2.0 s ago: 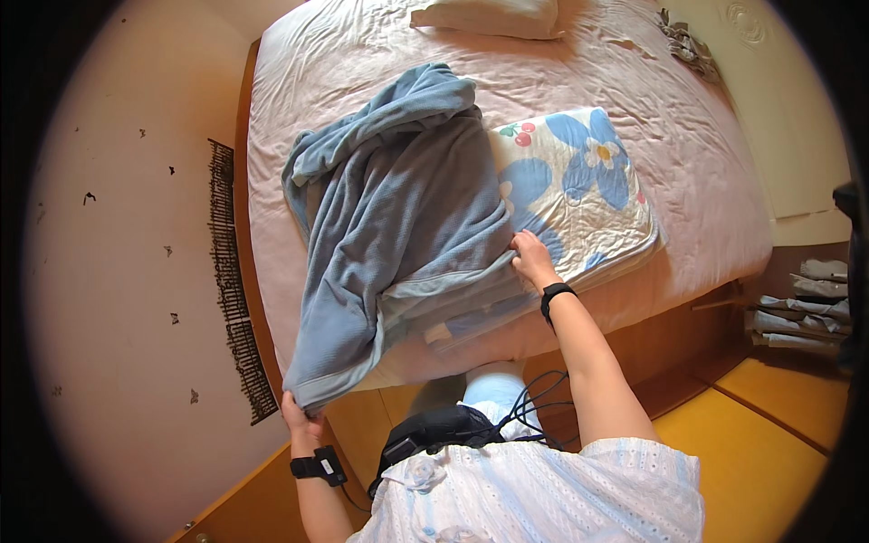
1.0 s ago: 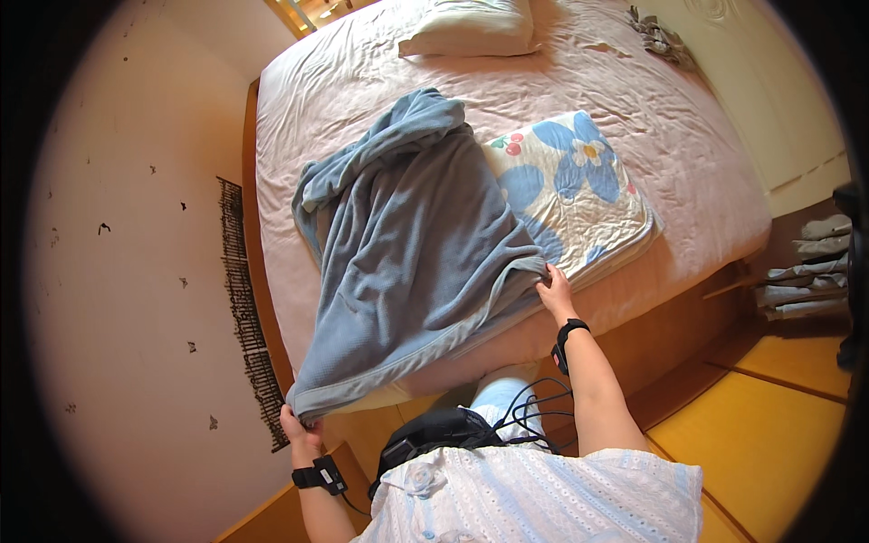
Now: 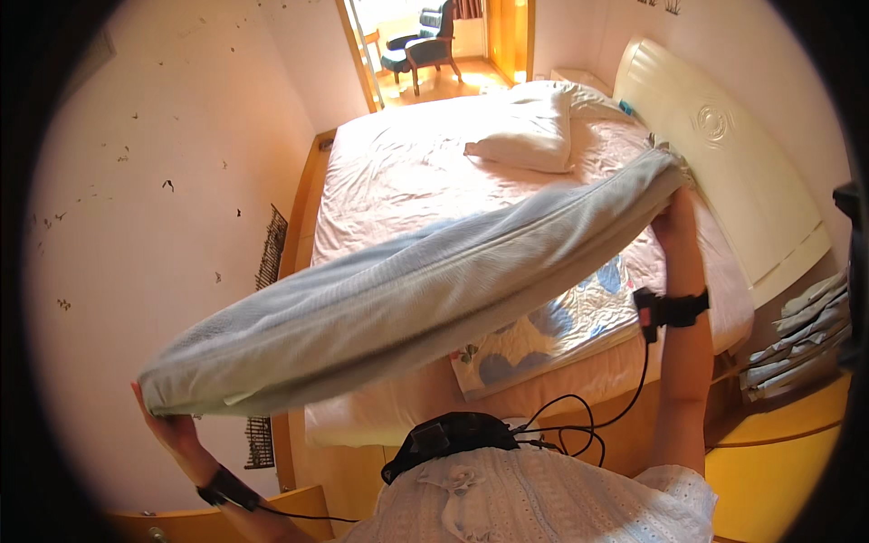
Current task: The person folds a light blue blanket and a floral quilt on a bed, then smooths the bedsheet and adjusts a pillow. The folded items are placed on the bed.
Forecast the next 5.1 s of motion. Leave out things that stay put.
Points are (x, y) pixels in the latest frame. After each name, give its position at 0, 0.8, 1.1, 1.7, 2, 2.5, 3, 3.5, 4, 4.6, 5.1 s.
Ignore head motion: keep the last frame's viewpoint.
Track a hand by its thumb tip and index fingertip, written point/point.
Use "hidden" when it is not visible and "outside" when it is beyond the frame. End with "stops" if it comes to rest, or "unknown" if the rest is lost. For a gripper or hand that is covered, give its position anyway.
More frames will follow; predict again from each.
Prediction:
light blue blanket: (421, 292) (315, 202) (378, 309) (455, 331) (441, 331) (400, 345) (380, 338) (387, 340) (382, 370) (392, 344) (418, 353)
left hand: (135, 386)/(149, 365) (71, 313)/(71, 287) (145, 426)/(126, 402) (368, 467)/(366, 461) (338, 433)/(344, 431) (247, 440)/(255, 438) (387, 415)/(435, 427) (318, 524)/(324, 509) outside outside outside
right hand: (672, 165)/(655, 156) (752, 28)/(730, 8) (782, 208)/(785, 173) (619, 378)/(616, 374) (627, 317)/(615, 314) (567, 399)/(555, 374) (416, 428)/(414, 416) (492, 345)/(490, 343) (472, 353)/(466, 333) (478, 239)/(482, 250) (525, 273)/(528, 278)

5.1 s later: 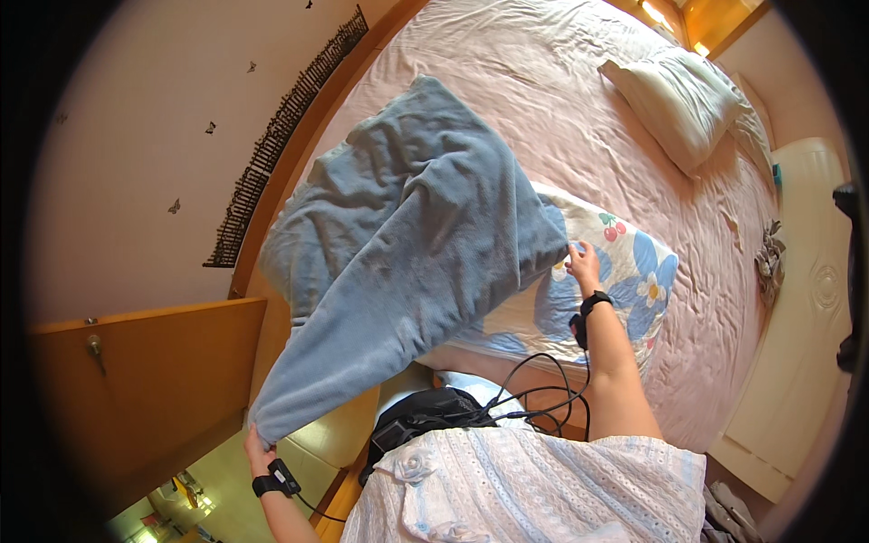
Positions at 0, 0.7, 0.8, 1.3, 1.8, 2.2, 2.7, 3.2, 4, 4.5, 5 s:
light blue blanket: (414, 238) (409, 243) (412, 243) (424, 232) (381, 249) (323, 286) (329, 282) (368, 292) (316, 285) (322, 398) (141, 27)
left hand: (249, 422)/(256, 422) (273, 389)/(279, 386) (242, 402)/(249, 396) (214, 419)/(221, 415) (314, 351)/(326, 348) (294, 345)/(331, 339) (301, 320)/(330, 306) (317, 331)/(320, 325) (188, 294)/(199, 285) (103, 257)/(114, 231) unknown
right hand: (573, 242)/(572, 249) (549, 245)/(547, 250) (566, 231)/(564, 235) (638, 205)/(637, 214) (424, 337)/(402, 284) (353, 376)/(325, 359) outside/(609, 500) (687, 510)/(715, 486) (712, 430)/(717, 428) (743, 506)/(743, 501) unknown

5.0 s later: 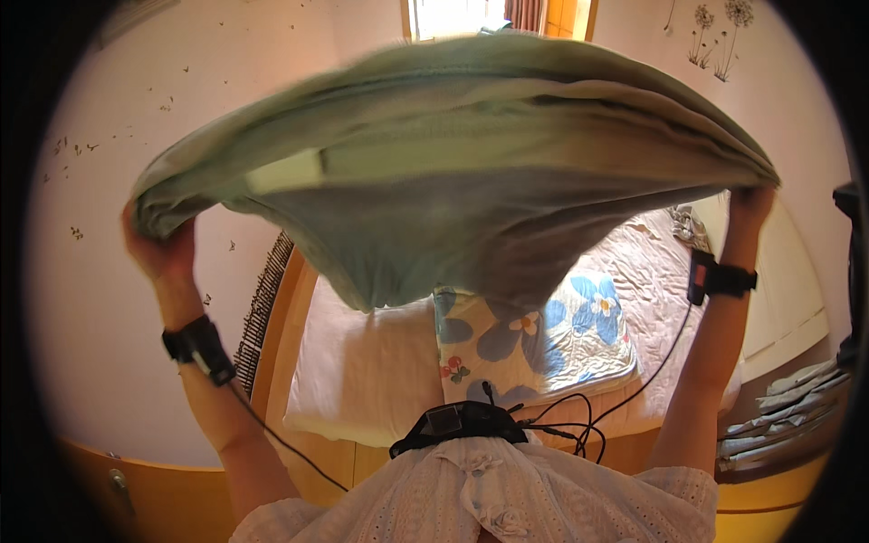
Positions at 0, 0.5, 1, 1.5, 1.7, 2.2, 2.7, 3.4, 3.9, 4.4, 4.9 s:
light blue blanket: (455, 170) (435, 370) (439, 352) (449, 336) (451, 347) (451, 337) (516, 366) (698, 396) (570, 289) (569, 303) (569, 303)
left hand: (132, 211)/(149, 184) (184, 445)/(201, 418) (253, 375)/(268, 374) (325, 339)/(324, 348) (345, 391)/(334, 406) (349, 385)/(360, 389) (289, 306)/(294, 294) (655, 283)/(664, 288) (515, 317)/(517, 310) (673, 365)/(670, 358) (681, 329)/(676, 316)
right hand: (760, 168)/(755, 153) (718, 368)/(718, 380) (659, 333)/(654, 331) (567, 302)/(579, 300) (562, 345)/(567, 354) (547, 354)/(549, 361) (656, 379)/(651, 371) (772, 444)/(768, 438) (739, 339)/(731, 333) (727, 362)/(723, 363) (720, 318)/(719, 315)

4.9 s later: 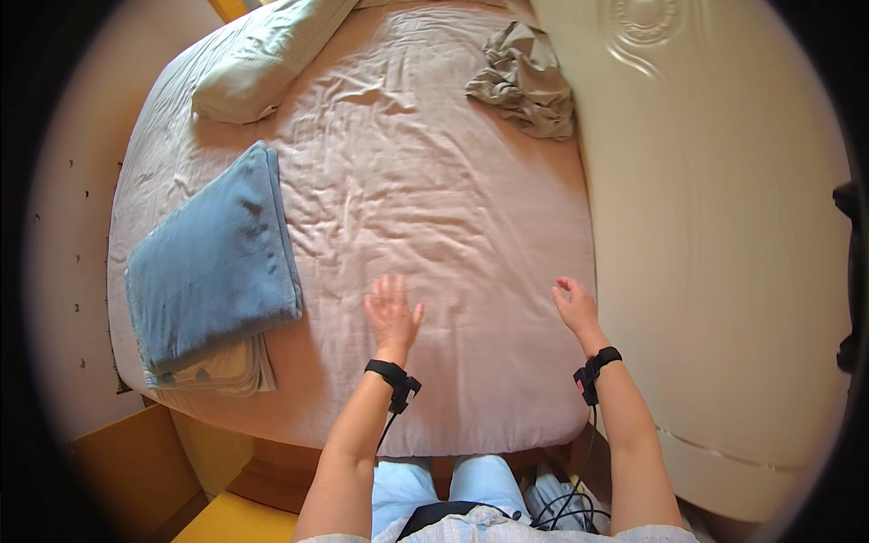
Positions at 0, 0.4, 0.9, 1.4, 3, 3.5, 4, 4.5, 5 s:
pink bedsheet: (380, 224) (380, 229) (369, 218) (388, 207) (449, 298) (442, 305) (350, 182) stops
left hand: (419, 307)/(397, 282) (361, 312)/(348, 318) (360, 316)/(351, 321) (477, 370)/(484, 343) (534, 445)/(550, 425) (552, 447)/(548, 444) (468, 382)/(467, 359) (476, 444)/(481, 430) (427, 278)/(418, 304)
right hand: (555, 291)/(561, 280) (514, 270)/(524, 265) (525, 269)/(531, 269) (351, 247)/(349, 218) (579, 425)/(566, 426) (584, 429)/(573, 426) (558, 415)/(557, 428) (467, 295)/(483, 268) (570, 250)/(582, 235)

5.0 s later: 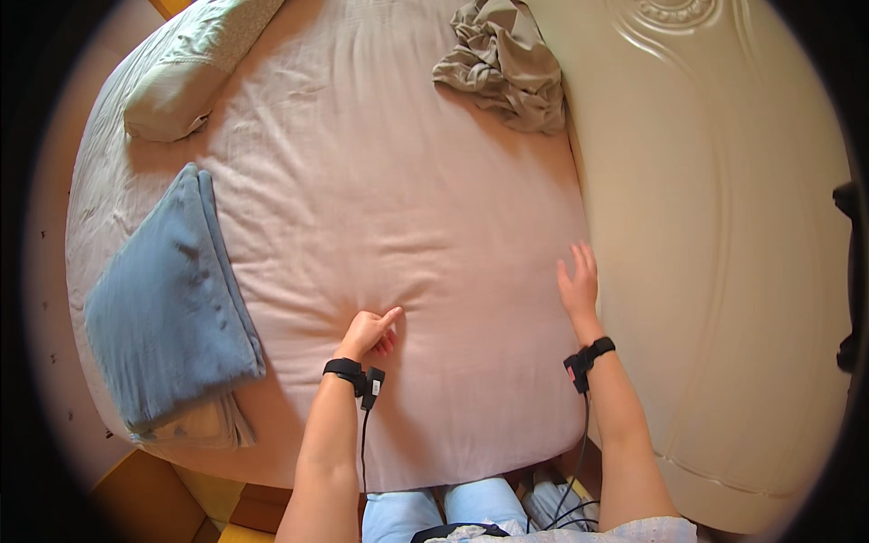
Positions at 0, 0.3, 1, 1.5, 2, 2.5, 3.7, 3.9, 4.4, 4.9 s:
light blue blanket: (170, 312) (170, 312) (170, 312) (170, 312) (170, 312) (170, 312) (189, 329) (199, 335) (374, 296) (385, 308)
crumpled beige cloth: (504, 68) (504, 68) (417, 287) (446, 482) (278, 482) (81, 307) (90, 290) stops
left hand: (399, 309)/(392, 339) (402, 310)/(397, 340) (401, 305)/(404, 327) (406, 464)/(422, 464) (203, 493)/(226, 475) (138, 400)/(161, 401) (150, 447)/(166, 427) (159, 442)/(174, 425) outside/(324, 520) (258, 372)/(235, 342)
right hand: (562, 265)/(574, 246) (537, 165)/(545, 141) (489, 444)/(495, 454) (515, 448)/(528, 438) (274, 491)/(271, 480) (284, 467)/(284, 462) (207, 336)/(211, 325) (136, 331)/(149, 297) (555, 306)/(549, 310) (433, 445)/(447, 432)

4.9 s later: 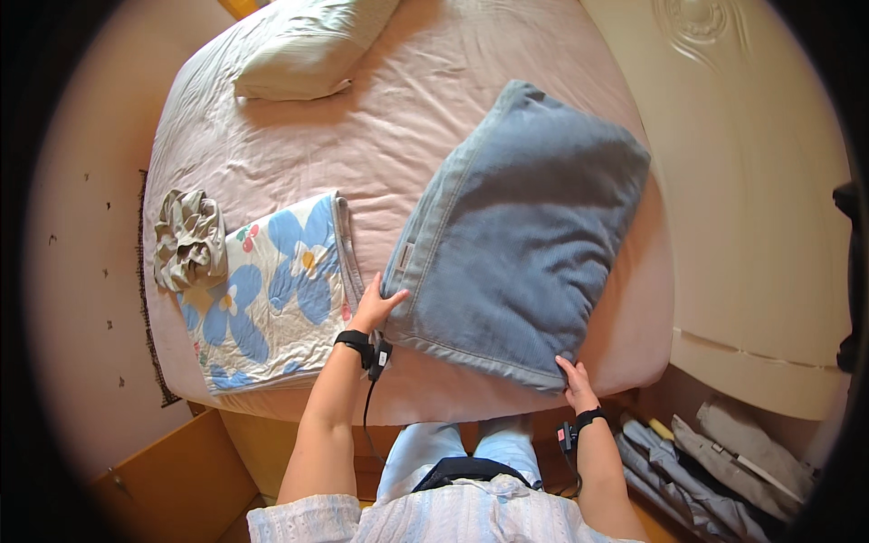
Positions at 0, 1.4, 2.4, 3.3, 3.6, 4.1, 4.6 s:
light blue blanket: (516, 244) (674, 321) (563, 98) (557, 101) (561, 95) (749, 188) (632, 152)
left hand: (406, 294)/(377, 273) outside (511, 221)/(492, 221) (486, 208)/(457, 200) (511, 184)/(501, 184) (619, 44)/(500, 17) outside

